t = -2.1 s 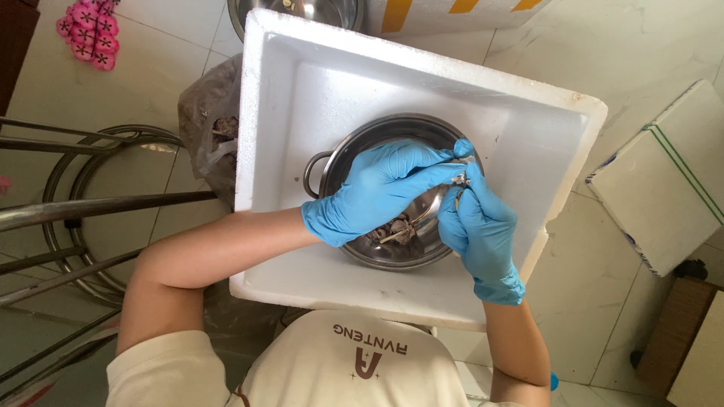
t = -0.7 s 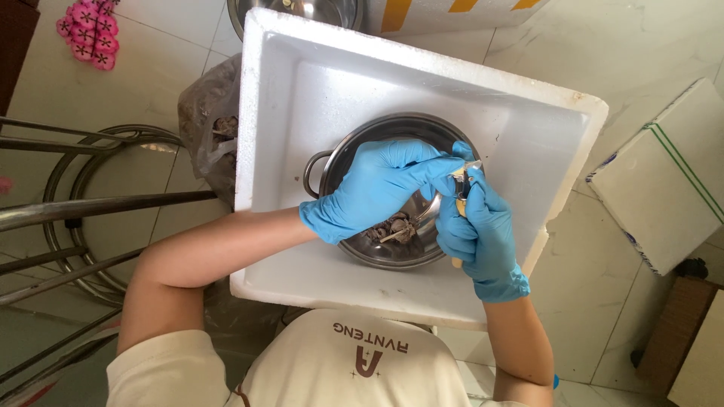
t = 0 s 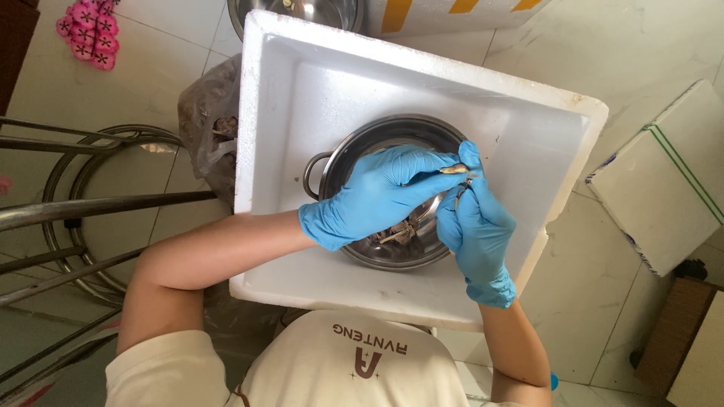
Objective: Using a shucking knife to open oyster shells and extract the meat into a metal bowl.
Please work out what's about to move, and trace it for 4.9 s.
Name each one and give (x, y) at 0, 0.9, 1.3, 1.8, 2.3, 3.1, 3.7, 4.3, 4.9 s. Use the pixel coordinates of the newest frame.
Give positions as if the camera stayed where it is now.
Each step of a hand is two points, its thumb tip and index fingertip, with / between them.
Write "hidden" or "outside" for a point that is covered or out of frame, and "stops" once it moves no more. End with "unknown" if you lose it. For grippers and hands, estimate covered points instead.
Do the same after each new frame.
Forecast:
small knife with wooden handle: (462, 190) (469, 192) (468, 193) (470, 200) (467, 194) (472, 202) (463, 200) (460, 198) (465, 190)
left hand: (452, 182)/(457, 163) (446, 190)/(456, 175) (445, 185)/(416, 200) (439, 190)/(449, 176) (437, 191)/(449, 178) (449, 191)/(459, 170) (448, 192)/(441, 182) (451, 172)/(452, 180) (460, 156)/(462, 144)
right hand: (461, 195)/(471, 166) (457, 203)/(473, 172) (469, 192)/(466, 168) (465, 202)/(466, 166) (460, 203)/(461, 174) (486, 198)/(452, 193) (460, 212)/(453, 193) (460, 204)/(450, 192) (466, 193)/(453, 189)

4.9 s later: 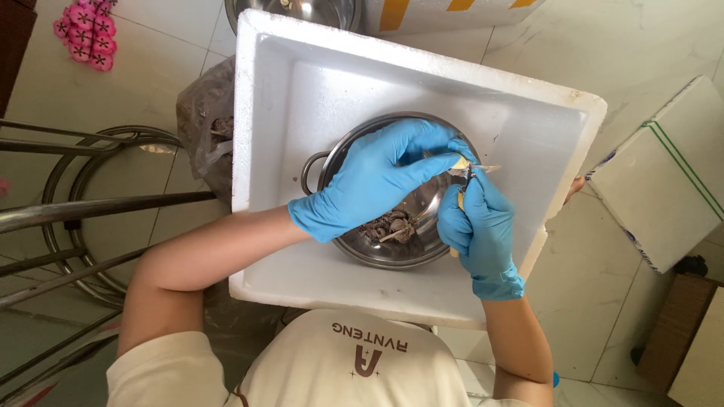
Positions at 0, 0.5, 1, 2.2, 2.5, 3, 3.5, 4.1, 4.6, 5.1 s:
small knife with wooden handle: (464, 189) (456, 184) (458, 184) (465, 181) (467, 179) (472, 187) (464, 197) (460, 205) (461, 204) (465, 200)
small pale yellow clove-like piece: (459, 164) (453, 163) (451, 164) (450, 157) (452, 156) (456, 167) (459, 178) (463, 188) stops
left hand: (457, 154)/(460, 142) (452, 155)/(449, 160) (444, 155)/(447, 156) (441, 155)/(450, 138) (449, 161)/(459, 137) (445, 171)/(453, 151) (446, 179)/(452, 160) (454, 190)/(458, 172) (448, 194)/(450, 178) (448, 189)/(452, 172)
right hand: (465, 191)/(451, 188) (465, 183)/(447, 187) (472, 176)/(448, 190) (469, 189)/(478, 144) (464, 187)/(473, 154) (465, 188)/(477, 152) (463, 198)/(485, 149) (458, 204)/(481, 165) (453, 193)/(467, 171) (442, 201)/(466, 163)

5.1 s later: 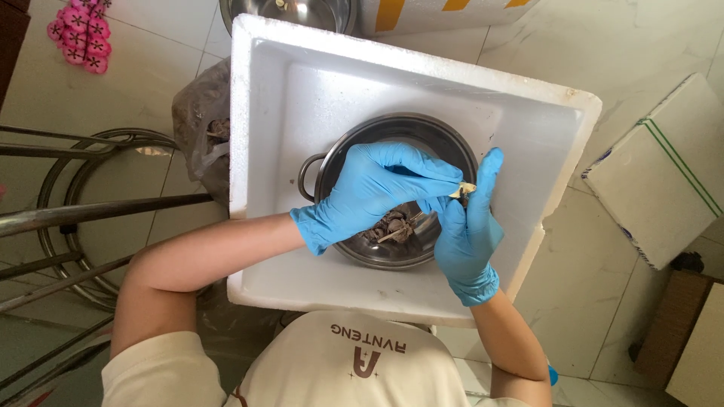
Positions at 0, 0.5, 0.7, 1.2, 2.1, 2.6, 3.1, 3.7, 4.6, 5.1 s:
small knife with wooden handle: (463, 201) (473, 214) (471, 222) (467, 225) (461, 224) (457, 218) (463, 226) (454, 237) (458, 243) (477, 222)
small pale yellow clove-like piece: (464, 189) (459, 189) (461, 199) (458, 207) (459, 203) (456, 200) (453, 207) (449, 225) (445, 229) (449, 189)
left hand: (446, 191)/(449, 174) (442, 185)/(444, 168) (447, 193)/(450, 179) (444, 203)/(448, 187) (450, 193)/(457, 177) (446, 191)/(452, 177) (441, 199)/(450, 181) (434, 220)/(447, 202) (433, 225)/(446, 207) (439, 189)/(446, 172)
right hand: (440, 203)/(464, 164) (489, 216)/(473, 153) (489, 220)/(464, 165) (482, 221)/(459, 173) (461, 223)/(473, 165) (454, 222)/(489, 174) (460, 227)/(480, 192) (468, 235)/(469, 212) (449, 245)/(483, 208) (469, 209)/(526, 192)

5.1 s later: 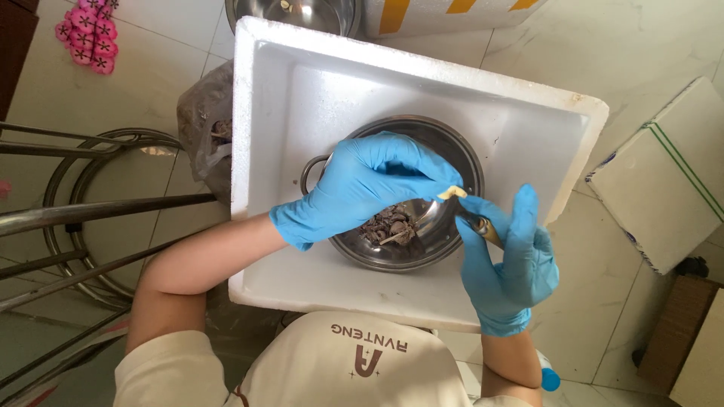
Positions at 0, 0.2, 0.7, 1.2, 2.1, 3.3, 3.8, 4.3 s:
small knife with wooden handle: (481, 225) (482, 217) (479, 213) (468, 216) (469, 211) (477, 234) (469, 235) (456, 231)
small pale yellow clove-like piece: (452, 192) (455, 194) (463, 193) (457, 192) (448, 192) (439, 209) (446, 211) (452, 216)
left hand: (442, 192)/(450, 175) (442, 193)/(450, 177) (442, 197)/(454, 187) (432, 195)/(446, 192) (436, 187)/(448, 184) (438, 199)/(446, 185) (443, 205)/(454, 185) (443, 213)/(452, 193)
right hand: (472, 212)/(530, 195) (472, 202)/(541, 190) (470, 194)/(537, 182) (463, 209)/(501, 181) (464, 201)/(503, 173) (469, 225)/(507, 193) (463, 228)/(485, 199) (460, 216)/(479, 202)

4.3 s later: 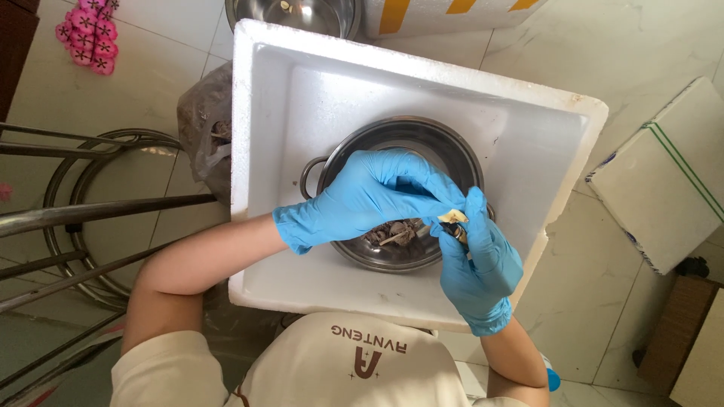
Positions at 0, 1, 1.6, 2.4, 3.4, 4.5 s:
small knife with wooden handle: (457, 232) (455, 219) (475, 224) (459, 221) (460, 224) (464, 218)
small pale yellow clove-like piece: (452, 217) (454, 205) (452, 195) (458, 209) stops
left hand: (444, 214)/(453, 195) (444, 203)/(445, 182) (434, 191)/(434, 172) (445, 208)/(440, 191) stops
right hand: (461, 217)/(479, 203) (450, 208)/(467, 200) (475, 220)/(484, 187) (453, 210)/(470, 195) (468, 206)/(482, 200) (464, 205)/(487, 193)

